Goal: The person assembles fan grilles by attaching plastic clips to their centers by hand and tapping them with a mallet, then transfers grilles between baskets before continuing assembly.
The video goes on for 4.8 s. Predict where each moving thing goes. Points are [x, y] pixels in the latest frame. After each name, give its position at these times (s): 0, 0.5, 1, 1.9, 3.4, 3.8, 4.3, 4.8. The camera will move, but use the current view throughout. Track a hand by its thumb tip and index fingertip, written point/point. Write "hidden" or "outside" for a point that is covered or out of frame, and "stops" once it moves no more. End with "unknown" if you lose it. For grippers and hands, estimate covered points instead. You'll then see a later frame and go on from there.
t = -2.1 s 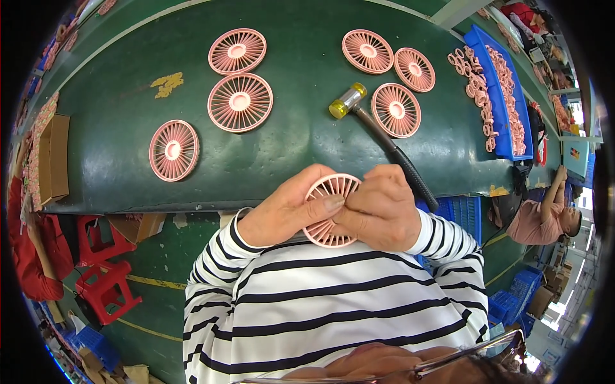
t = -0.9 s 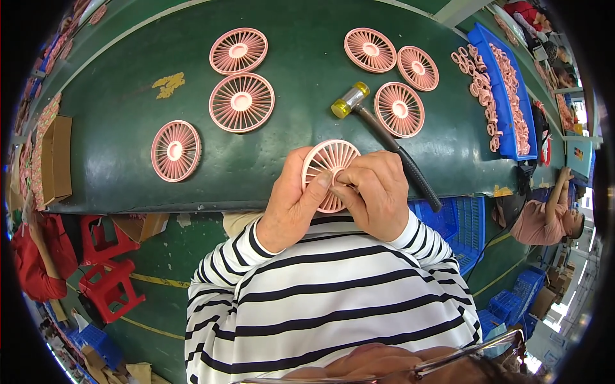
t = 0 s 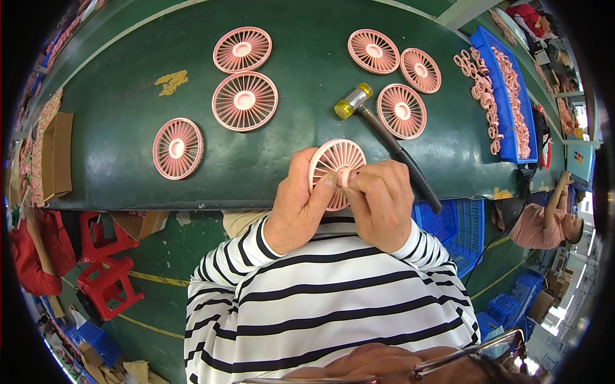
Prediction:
pink fan grille: [338, 175] [338, 175] [334, 175] [331, 172] [312, 157] [309, 157] [309, 163] [243, 94]
pink fan grille: [178, 149] [178, 149] [178, 149] [178, 149] [178, 149] [178, 149] [178, 149] [184, 85]
pink fan grille: [245, 101] [245, 101] [245, 101] [245, 101] [245, 101] [245, 101] [245, 101] [273, 70]
pink fan grille: [402, 111] [402, 111] [402, 111] [402, 111] [402, 111] [402, 111] [402, 111] [348, 49]
yellow-headed mallet with black handle: [388, 142] [388, 142] [388, 142] [388, 142] [400, 137] [379, 164] [371, 171] [332, 64]
small pink ring clip: [345, 178] [346, 177] [350, 179] [337, 174] [310, 156] [308, 154] [304, 160] [242, 99]
left hand: [332, 175]/[324, 153] [325, 175]/[324, 155] [312, 170]/[324, 152] [318, 169]/[319, 151] [327, 179]/[312, 127] [328, 178]/[292, 113] [319, 179]/[302, 126] [256, 127]/[240, 68]
right hand: [343, 187]/[351, 179] [343, 188]/[350, 183] [349, 193]/[354, 187] [351, 192]/[341, 174] [424, 177]/[428, 168] [420, 201]/[412, 178] [398, 194]/[407, 170] [357, 82]/[370, 66]

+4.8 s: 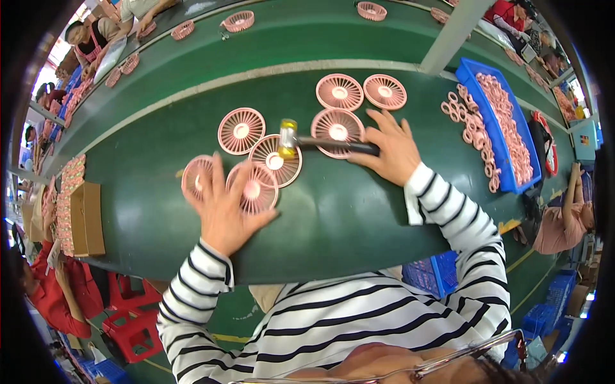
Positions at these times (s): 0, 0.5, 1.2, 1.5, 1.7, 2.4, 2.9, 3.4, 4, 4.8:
pink fan grille: [252, 188] [243, 32] [222, 38] [222, 38] [222, 38] [222, 38] hidden hidden hidden hidden
pink fan grille: [200, 180] [209, 65] [199, 69] [199, 69] [199, 69] [199, 69] hidden hidden hidden hidden
pink fan grille: [241, 131] [233, 19] hidden hidden hidden hidden hidden hidden hidden hidden
pink fan grille: [275, 161] [283, 21] [259, 29] [259, 29] [259, 29] [259, 29] hidden hidden hidden hidden
pink fan grille: [339, 92] [331, 26] [306, 31] [306, 31] [306, 31] [306, 31] hidden hidden hidden hidden
pink fan grille: [384, 92] [360, 37] [337, 40] [337, 40] [337, 40] [337, 40] hidden hidden hidden hidden
pink fan grille: [337, 132] [307, 24] [282, 30] [282, 30] [282, 30] [282, 30] hidden hidden hidden hidden
yellow-headed mallet with black handle: [327, 144] [306, 51] [403, 141] [414, 155] [410, 150] [418, 166] [418, 166] hidden hidden hidden
small blue plastic basket: hidden hidden [455, 249] [455, 249] [455, 249] [455, 249] [455, 249] [439, 245] [469, 255] [486, 292]
large blue plastic crate: [432, 272] [432, 272] [432, 272] [432, 272] [432, 272] [432, 272] [432, 272] [432, 272] [451, 247] [490, 265]
left hand: [268, 212]/[246, 162] [242, 53]/[231, 42] [352, 202]/[370, 193] [379, 237]/[393, 230] [378, 230]/[389, 222] [340, 215]/[351, 201] [305, 203]/[308, 182] [356, 246]/[352, 236] [412, 184]/[407, 178] [454, 239]/[453, 237]
right hand: [351, 158]/[363, 138] [323, 68]/[340, 65] [407, 167]/[417, 166] [422, 180]/[425, 179] [421, 178]/[424, 177] [401, 278]/[402, 276] [425, 268]/[428, 267] [421, 272]/[423, 271] [454, 279]/[450, 281] [465, 315]/[460, 314]

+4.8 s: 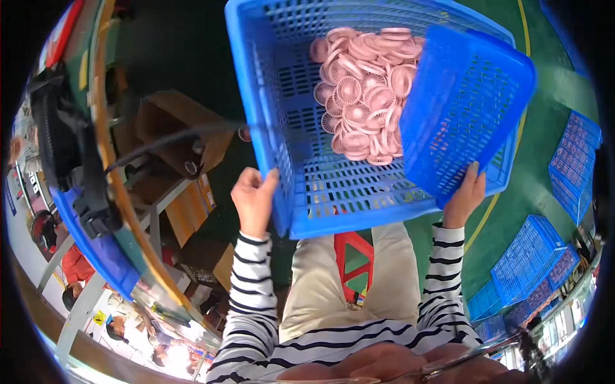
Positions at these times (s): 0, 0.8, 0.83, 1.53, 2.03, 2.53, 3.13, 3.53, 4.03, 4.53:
small blue plastic basket: [463, 110] [338, 110] [344, 113] [322, 114] [292, 110] [315, 113] [321, 119] [327, 142] [355, 167] [330, 246]
large blue plastic crate: [370, 110] [362, 123] [362, 123] [380, 133] [361, 118] [374, 122] [375, 129] [376, 133] [349, 134] [349, 134]
left hand: [272, 172]/[261, 189] [354, 132]/[321, 119] [359, 135]/[325, 121] [322, 123]/[317, 116] [301, 127]/[288, 114] [294, 128]/[281, 117] [281, 139]/[279, 139] [291, 161]/[291, 157] [313, 187]/[319, 169] [296, 254]/[297, 236]
right hand: [472, 163]/[463, 165] [354, 125]/[352, 123] [360, 129]/[358, 126] [504, 111]/[502, 117] [503, 134]/[503, 144] [516, 140]/[517, 150] [516, 134]/[516, 144] [515, 128]/[515, 131] [438, 190]/[433, 165] [428, 247]/[431, 213]

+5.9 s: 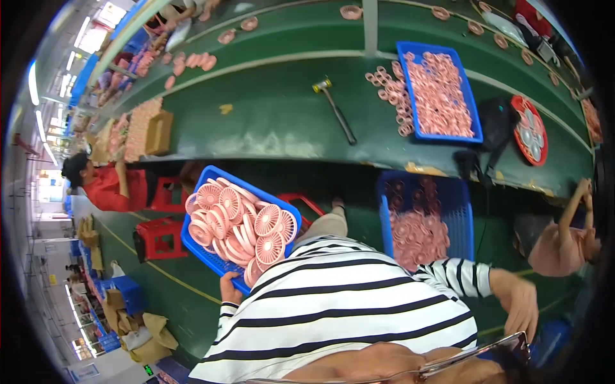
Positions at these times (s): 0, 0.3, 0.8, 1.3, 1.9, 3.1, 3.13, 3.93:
small blue plastic basket: [240, 228] [226, 177] [248, 116] [232, 103] [210, 103] [224, 91] stops
left hand: [242, 278]/[236, 272] [224, 229]/[221, 228] [249, 154]/[245, 152] [235, 134]/[231, 135] [229, 139]/[229, 138] [262, 136]/[258, 122] [261, 136]/[257, 122] [262, 128]/[262, 122]
right hand: [532, 320]/[526, 340] [482, 118]/[474, 104] [375, 86]/[379, 85] [370, 97]/[375, 100] [386, 91]/[389, 91] [296, 206]/[296, 203] [297, 206]/[296, 203] [335, 189]/[339, 189]

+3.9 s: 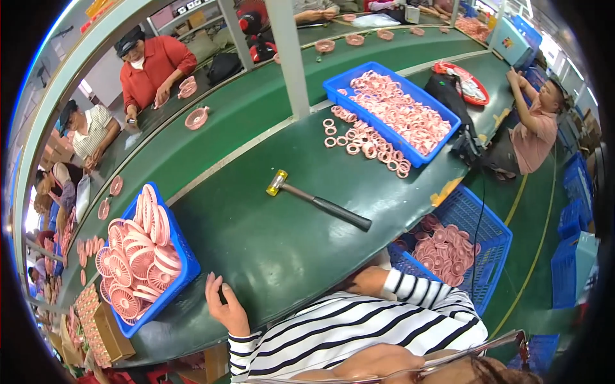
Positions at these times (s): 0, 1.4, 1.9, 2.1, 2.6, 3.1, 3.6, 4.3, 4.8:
small blue plastic basket: [149, 259] [154, 267] [143, 281] stops
pink fan grille: hidden hidden hidden hidden hidden hidden [135, 236] [249, 261] [263, 281]
small pink ring clip: hidden hidden hidden hidden hidden [326, 167] [304, 208] [258, 258] hidden
left hand: [224, 287]/[220, 279] [176, 295]/[165, 305] [156, 287]/[151, 299] [152, 289]/[144, 297] [165, 285]/[157, 280] [156, 237]/[134, 226] [143, 237]/[135, 240] [239, 269]/[240, 257] [256, 281]/[254, 261]
right hand: [351, 291]/[354, 287] [410, 104]/[412, 90] [349, 148]/[343, 135] [346, 156]/[339, 136] [340, 141]/[337, 139] [325, 173]/[327, 171] [305, 221]/[307, 216] [258, 268]/[258, 264] [269, 286]/[262, 275]

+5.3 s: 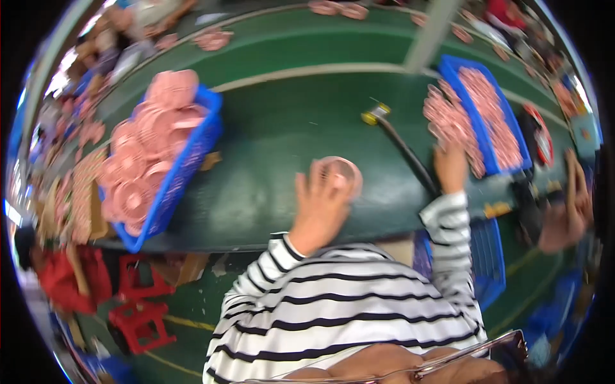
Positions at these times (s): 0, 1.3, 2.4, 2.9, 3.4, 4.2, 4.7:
small pink ring clip: hidden [399, 160] hidden [298, 175] stops
pink fan grille: hidden hidden hidden [170, 132] [177, 121] [353, 181] [353, 179]
small pink ring clip: hidden hidden hidden hidden [438, 159] [359, 182] [355, 181]
left hand: [339, 203]/[347, 179] [282, 170]/[280, 169] [314, 185]/[310, 162] [208, 134]/[189, 123] [175, 124]/[169, 118] [339, 180]/[345, 166] [347, 196]/[339, 171]
right hand: [434, 147]/[442, 145] [397, 172]/[404, 168] [409, 167]/[415, 151] [461, 158]/[464, 162] [435, 168]/[440, 167] [359, 189]/[365, 184] [359, 188]/[366, 174]

